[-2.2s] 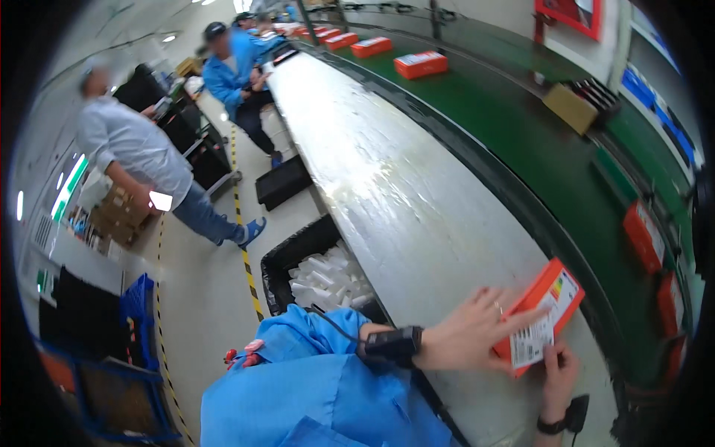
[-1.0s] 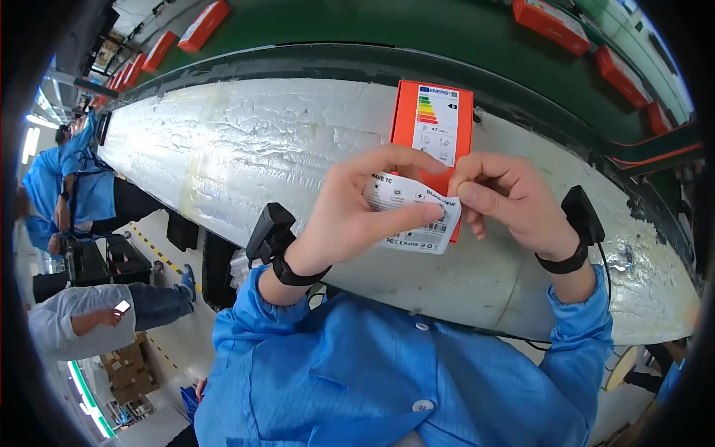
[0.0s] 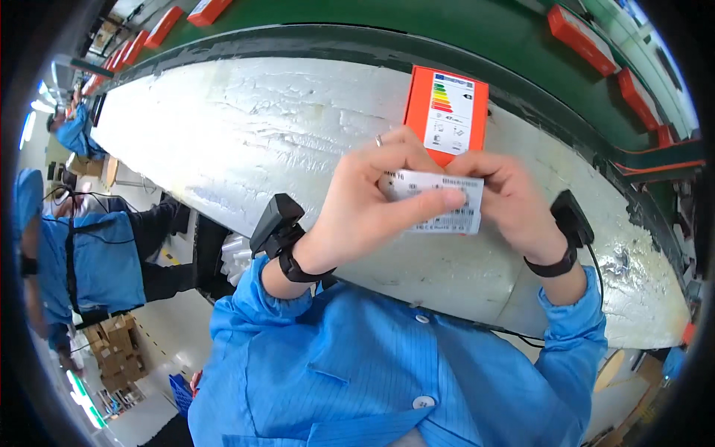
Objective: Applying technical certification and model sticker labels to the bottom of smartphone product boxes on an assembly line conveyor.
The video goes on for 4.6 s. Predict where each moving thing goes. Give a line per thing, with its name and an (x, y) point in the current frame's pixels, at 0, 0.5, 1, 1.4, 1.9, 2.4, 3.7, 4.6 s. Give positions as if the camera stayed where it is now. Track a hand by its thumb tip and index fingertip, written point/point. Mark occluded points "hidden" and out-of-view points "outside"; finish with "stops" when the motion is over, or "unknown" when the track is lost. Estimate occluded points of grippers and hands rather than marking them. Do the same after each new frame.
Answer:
orange smartphone box: (445, 136) (445, 136) (445, 136) (445, 136) (445, 136) (445, 136) (508, 149) (611, 78)
orange smartphone box: (210, 9) (210, 9) (210, 9) (210, 9) (210, 9) (210, 9) (210, 9) (331, 41)
white barcode sticker label: (433, 202) (503, 165) (426, 188) (439, 177) (435, 181) (436, 178) (552, 166) (614, 41)
white barcode sticker label: hidden hidden hidden hidden hidden hidden outside (336, 39)
left hand: (448, 208)/(444, 184) (240, 230)/(228, 248) (379, 187)/(374, 173) (413, 172)/(404, 174) (410, 177)/(400, 178) (409, 174)/(397, 176) (409, 106)/(398, 85) (335, 77)/(317, 33)
right hand: (459, 186)/(443, 186) (536, 171)/(539, 179) (481, 194)/(486, 193) (483, 174)/(486, 190) (479, 182)/(483, 197) (479, 181)/(480, 193) (489, 212)/(475, 152) (502, 144)/(510, 135)

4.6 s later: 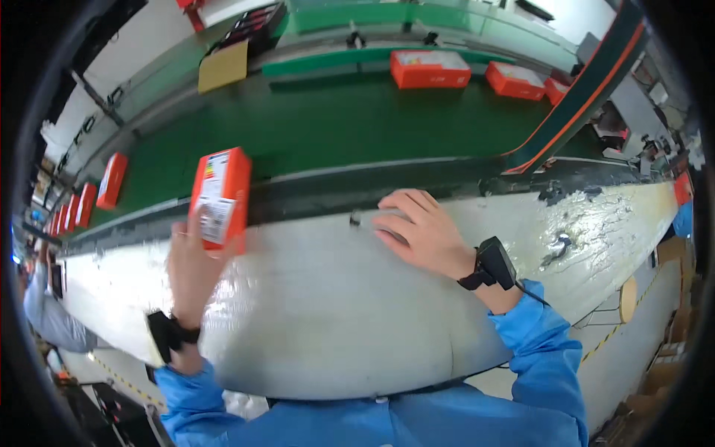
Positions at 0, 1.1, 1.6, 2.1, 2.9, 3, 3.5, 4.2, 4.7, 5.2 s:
orange smartphone box: (220, 199) (340, 286) (340, 286) (340, 286) (340, 286) (340, 286) (340, 286) (340, 286) (340, 286) (333, 288)
white barcode sticker label: (213, 219) (312, 354) (318, 353) (295, 363) (330, 309) (320, 319) (308, 345) (314, 344) (317, 342) (332, 329)
left hand: (232, 240)/(203, 206) (355, 321)/(346, 297) (354, 317)/(345, 295) (353, 327)/(349, 300) (199, 384)/(189, 384) (255, 344)/(247, 336) (317, 323)/(316, 328) (324, 328)/(321, 334) (326, 331)/(321, 337) (300, 252)/(277, 229)
right hand: (384, 237)/(387, 226) (388, 291)/(382, 290) (387, 289)/(380, 288) (372, 302)/(365, 302) (401, 274)/(404, 272) (392, 287)/(397, 287) (380, 299)/(389, 304) (381, 305)/(391, 308) (381, 306)/(391, 307) (372, 287)/(401, 289)

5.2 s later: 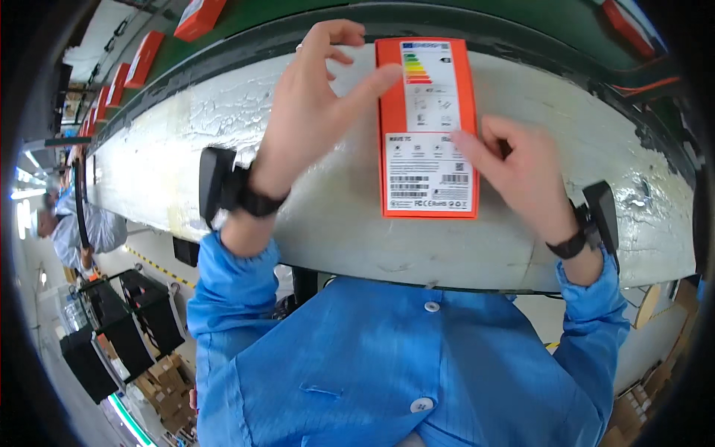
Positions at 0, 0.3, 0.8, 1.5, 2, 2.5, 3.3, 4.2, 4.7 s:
orange smartphone box: (427, 126) (445, 114) (497, 148) outside stops
orange smartphone box: (201, 16) (201, 16) (201, 16) outside (432, 111) (432, 122) stops
white barcode sticker label: (428, 172) (466, 158) (545, 178) hidden hidden hidden hidden hidden hidden
white barcode sticker label: hidden outside outside outside (434, 129) (428, 197) (394, 191) (404, 166) (410, 163)
left hand: (385, 80)/(359, 49) (409, 80)/(399, 67) (392, 103)/(371, 70) (239, 15)/(221, 3) (443, 213)/(425, 139) (455, 189)/(444, 170) (440, 174)/(432, 166) (374, 160)/(373, 152) (396, 149)/(393, 154)
right hand: (470, 144)/(501, 158) (414, 237)/(418, 167) (506, 206)/(487, 137) (485, 93)/(483, 65) (468, 137)/(478, 137) (494, 160)/(492, 161) (474, 172)/(474, 171) (492, 160)/(492, 165) (479, 155)/(487, 170)

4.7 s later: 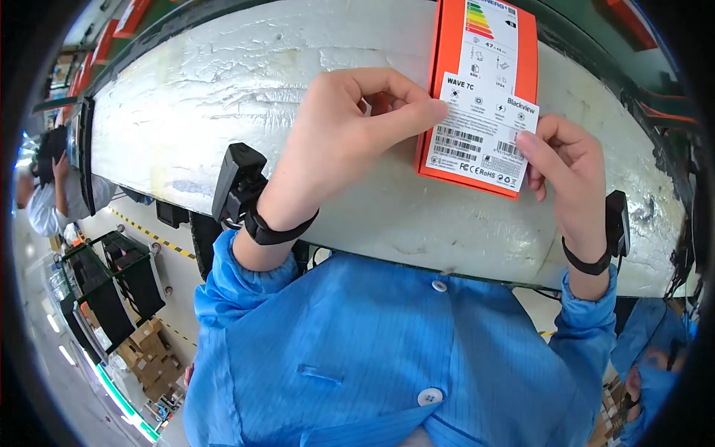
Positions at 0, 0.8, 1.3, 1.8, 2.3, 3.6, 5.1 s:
orange smartphone box: (480, 95) (480, 95) (480, 95) (492, 84) (574, 61) hidden hidden
white barcode sticker label: (481, 132) (482, 130) (489, 128) (535, 132) (645, 70) hidden hidden
white barcode sticker label: hidden hidden hidden hidden outside (655, 219) (619, 348)
left hand: (435, 112)/(427, 117) (433, 119)/(422, 123) (435, 116)/(412, 116) (449, 31)/(435, 13) (435, 57)/(417, 45) (531, 212)/(509, 96) (325, 223)/(287, 245)
right hand: (522, 137)/(524, 153) (520, 140)/(523, 155) (508, 141)/(528, 158) (464, 190)/(501, 106) (551, 108)/(542, 29) (536, 152)/(543, 159) (553, 189)/(559, 191)

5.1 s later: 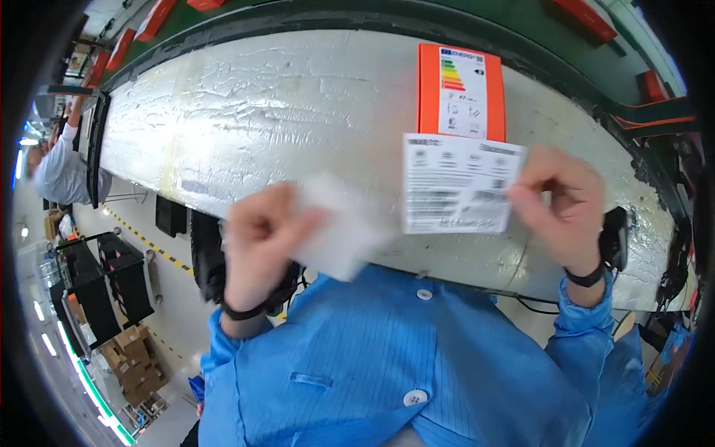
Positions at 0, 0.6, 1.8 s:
white barcode sticker label: (460, 184) (458, 208) (430, 183)
left hand: (313, 220)/(279, 237) (417, 171)/(410, 168) (428, 177)/(410, 178)
right hand: (511, 190)/(516, 192) (509, 172)/(509, 175) (502, 176)/(506, 180)

